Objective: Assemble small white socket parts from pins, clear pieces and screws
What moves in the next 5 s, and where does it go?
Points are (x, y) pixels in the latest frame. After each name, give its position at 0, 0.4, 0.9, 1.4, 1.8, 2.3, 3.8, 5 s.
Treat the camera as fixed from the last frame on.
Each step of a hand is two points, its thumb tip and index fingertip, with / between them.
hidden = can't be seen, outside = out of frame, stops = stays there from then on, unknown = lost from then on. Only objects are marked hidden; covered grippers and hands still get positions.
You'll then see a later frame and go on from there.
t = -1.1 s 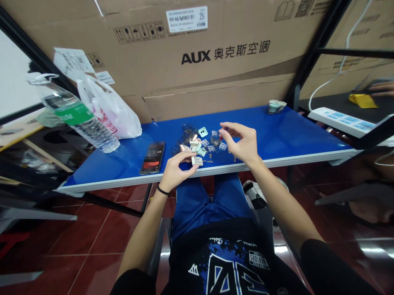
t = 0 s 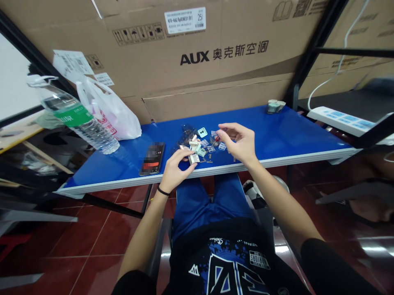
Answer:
small white socket body: (194, 158) (191, 156) (169, 149) (178, 148) (170, 149) (181, 151) (209, 151) (207, 151)
small red screwdriver: (215, 140) (226, 135) (248, 125) (245, 127) (250, 121) (239, 134) stops
left hand: (195, 163)/(196, 153) (193, 161)/(191, 151) (172, 152)/(165, 140) (181, 150)/(174, 142) (172, 152)/(168, 141) (183, 155)/(178, 143) (212, 158)/(213, 141) (213, 158)/(213, 143)
right hand: (218, 133)/(218, 128) (229, 125)/(229, 121) (252, 113)/(254, 108) (248, 116)/(248, 112) (252, 116)/(255, 117) (242, 136)/(245, 136) (217, 159)/(216, 155) (217, 160)/(216, 156)

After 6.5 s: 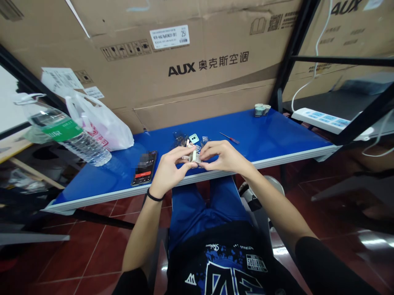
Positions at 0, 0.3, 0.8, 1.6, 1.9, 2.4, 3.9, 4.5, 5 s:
small white socket body: (194, 156) (193, 156) (192, 154) (192, 156) (192, 153) (191, 152) (180, 146) (178, 164) (176, 169)
clear plastic socket cover: hidden hidden hidden hidden hidden hidden (226, 162) (222, 153) (211, 162)
left hand: (199, 163)/(198, 148) (198, 164)/(197, 150) (199, 163)/(199, 145) (200, 161)/(196, 143) (199, 161)/(195, 142) (199, 160)/(194, 141) (187, 152)/(177, 138) (183, 169)/(180, 159) (181, 173)/(175, 164)
right hand: (201, 164)/(199, 165) (197, 165)/(197, 167) (197, 164)/(199, 162) (198, 163)/(199, 161) (198, 164)/(193, 146) (197, 163)/(193, 151) (227, 170)/(224, 160) (225, 160)/(220, 152) (213, 168)/(212, 166)

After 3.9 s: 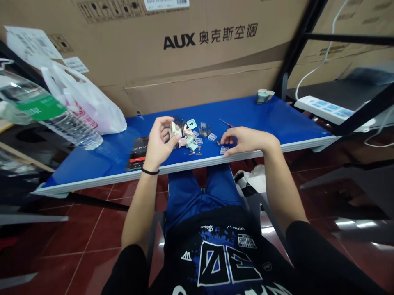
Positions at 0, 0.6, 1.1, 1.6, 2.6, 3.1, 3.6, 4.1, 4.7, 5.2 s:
small white socket body: (175, 130) (174, 149) (171, 155) (171, 155) (170, 157) (170, 153) stops
clear plastic socket cover: (223, 150) (220, 140) (208, 149) stops
left hand: (183, 137)/(173, 122) (179, 155)/(175, 144) (177, 160)/(170, 150) (176, 161)/(171, 150) (176, 163)/(170, 150) (174, 157)/(170, 146) (170, 150)/(163, 137) (149, 124)/(149, 124) (174, 148)/(174, 142) (171, 155)/(169, 150)
right hand: (224, 157)/(222, 147) (223, 147)/(218, 138) (210, 155)/(209, 153) (201, 176)/(200, 175) (213, 221)/(215, 221) (203, 211)/(201, 214) (204, 204)/(200, 206) (292, 92)/(295, 112) (212, 141)/(217, 145) (211, 151)/(207, 151)

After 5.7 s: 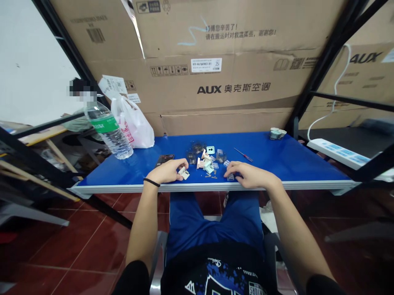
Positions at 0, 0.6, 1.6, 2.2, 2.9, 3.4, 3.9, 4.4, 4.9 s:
small white socket body: (184, 173) (198, 173) (206, 180) (205, 180) (205, 179) (203, 178) (204, 177) (202, 179) (204, 183)
clear plastic socket cover: (229, 175) (230, 177) (210, 179) (210, 180) (209, 180) (208, 178) (208, 177) (207, 180) (208, 185)
left hand: (184, 178)/(187, 171) (199, 178)/(204, 171) (212, 189)/(209, 175) (210, 188)/(208, 177) (209, 188)/(207, 175) (208, 188)/(206, 172) (208, 185)/(207, 170) (205, 185)/(207, 170) (206, 193)/(209, 174)
right hand: (237, 178)/(223, 179) (231, 179)/(226, 177) (211, 184)/(207, 178) (213, 185)/(209, 180) (211, 186)/(207, 181) (210, 183)/(205, 176) (208, 184)/(204, 177) (212, 184)/(206, 179) (209, 192)/(207, 184)

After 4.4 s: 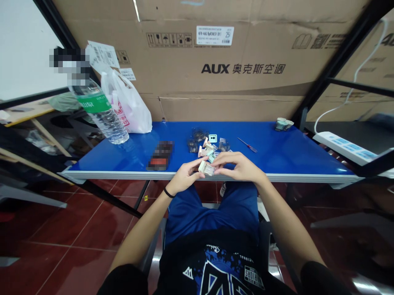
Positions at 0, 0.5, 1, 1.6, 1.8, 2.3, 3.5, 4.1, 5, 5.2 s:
small white socket body: (206, 168) (206, 173) (205, 169) (206, 170) (205, 168) (197, 161) (195, 166) (196, 166) (205, 174) (205, 175)
clear plastic socket cover: (210, 170) (210, 175) (209, 171) (209, 171) (208, 169) (199, 162) (197, 167) (198, 167) (209, 175) (208, 175)
small metal screw: hidden hidden hidden hidden hidden hidden (220, 169) (217, 173) (213, 174) (212, 175)
left hand: (207, 175)/(209, 159) (208, 182)/(212, 164) (206, 179)/(208, 159) (207, 179)/(210, 162) (207, 177)/(207, 163) (200, 165)/(197, 154) (196, 170)/(196, 160) (197, 170)/(198, 161) (207, 183)/(207, 169) (207, 183)/(207, 169)
right hand: (215, 174)/(210, 169) (212, 181)/(210, 173) (207, 170)/(212, 163) (208, 164)/(213, 163) (242, 141)/(243, 146) (248, 147)/(251, 145) (223, 172)/(218, 172) (220, 175)/(218, 178) (216, 180)/(214, 181) (216, 180)/(213, 180)

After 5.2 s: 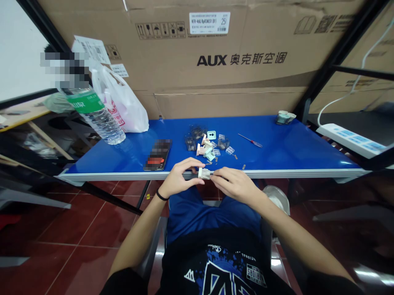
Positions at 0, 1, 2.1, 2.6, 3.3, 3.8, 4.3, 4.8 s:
small white socket body: (204, 174) (203, 175) (199, 166) stops
small red screwdriver: (251, 140) (251, 140) (261, 127) (231, 152) (228, 153) (222, 155) (217, 158) (216, 159)
clear plastic socket cover: (207, 175) (208, 176) (203, 166) stops
left hand: (206, 182)/(206, 168) (205, 187)/(205, 169) (201, 173)/(200, 160) (201, 174)/(201, 162) (201, 174)/(201, 162) (202, 176)/(200, 164) stops
right hand: (215, 179)/(212, 179) (215, 184)/(209, 181) (269, 124)/(270, 126) (241, 136)/(239, 142) (238, 139)/(235, 144) (235, 143)/(232, 146) (229, 148)/(226, 151) (228, 148)/(224, 151)

